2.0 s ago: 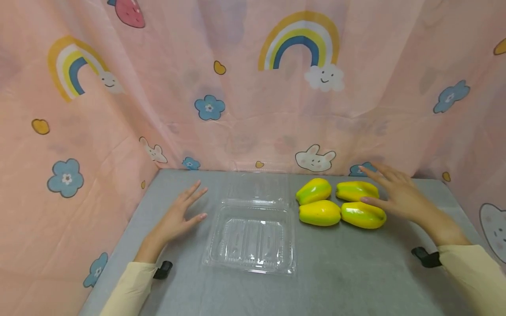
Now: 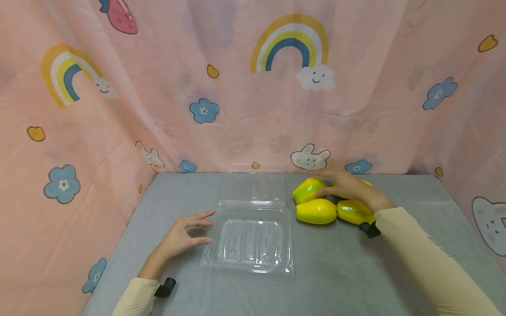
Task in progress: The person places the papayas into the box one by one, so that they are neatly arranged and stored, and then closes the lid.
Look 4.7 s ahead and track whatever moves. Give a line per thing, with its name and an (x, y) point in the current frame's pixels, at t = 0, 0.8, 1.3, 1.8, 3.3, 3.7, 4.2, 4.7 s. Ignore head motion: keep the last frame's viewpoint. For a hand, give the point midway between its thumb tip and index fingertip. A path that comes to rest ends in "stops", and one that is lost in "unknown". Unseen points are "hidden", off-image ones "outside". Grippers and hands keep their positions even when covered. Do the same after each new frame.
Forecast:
yellow-green papaya: (310, 190) (310, 190) (310, 189) (311, 187) (304, 190) (298, 190) (283, 196) (269, 202)
right hand: (319, 183) (317, 185) (317, 185) (319, 182) (313, 186) (306, 188) (293, 193) (280, 199)

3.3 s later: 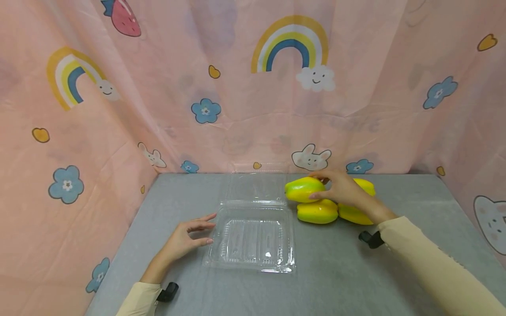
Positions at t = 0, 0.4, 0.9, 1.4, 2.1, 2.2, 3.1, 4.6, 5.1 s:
yellow-green papaya: (305, 190) (299, 190) (284, 196) (270, 201) (255, 208) (252, 209) (239, 213) (234, 216) (233, 220)
right hand: (314, 186) (307, 187) (294, 193) (280, 199) (265, 204) (263, 205) (251, 209) (245, 213) (244, 216)

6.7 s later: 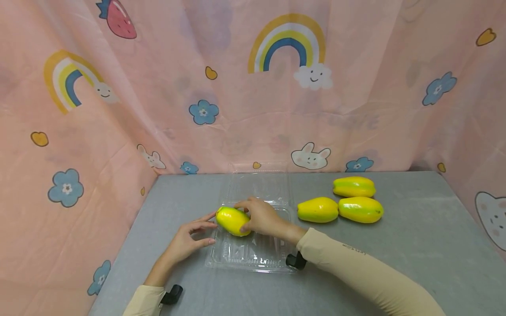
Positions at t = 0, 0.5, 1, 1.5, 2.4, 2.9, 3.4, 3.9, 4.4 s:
right hand: (244, 218) (245, 217) (254, 211) (277, 202) (323, 202) stops

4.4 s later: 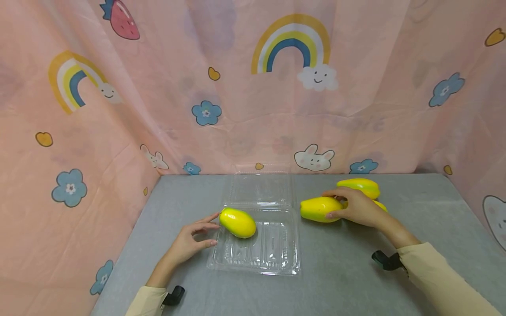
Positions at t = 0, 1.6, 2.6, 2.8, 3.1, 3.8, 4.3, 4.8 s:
yellow-green papaya: (321, 209) (290, 204) (273, 210) (272, 210) (271, 213) (271, 218) (272, 222) (271, 224)
right hand: (329, 204) (301, 198) (284, 207) (283, 207) (283, 210) (282, 215) (282, 219) (283, 221)

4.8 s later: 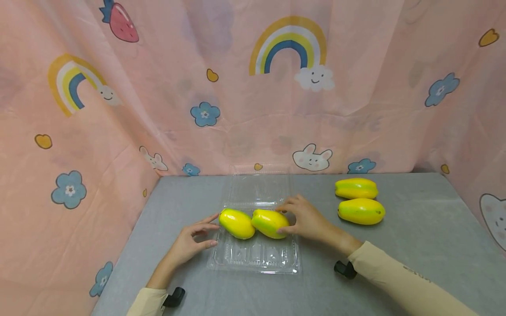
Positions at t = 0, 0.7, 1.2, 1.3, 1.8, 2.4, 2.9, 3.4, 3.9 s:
right hand: (282, 221) (283, 221) (297, 214) (304, 211) (342, 204) (366, 206) stops

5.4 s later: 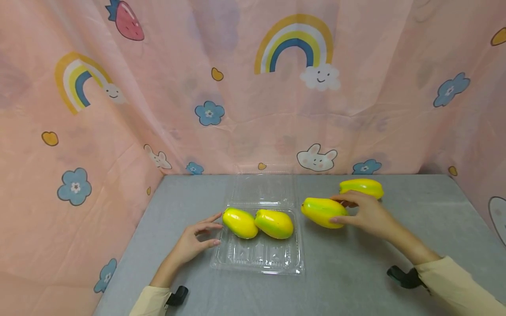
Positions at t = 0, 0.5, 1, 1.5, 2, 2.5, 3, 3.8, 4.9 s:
yellow-green papaya: (325, 213) (308, 214) (292, 219) (277, 227) (256, 235) (244, 235) (241, 236) (237, 248) (237, 250)
right hand: (335, 209) (319, 210) (302, 215) (286, 224) (268, 233) (256, 231) (252, 233) (248, 243) (249, 245)

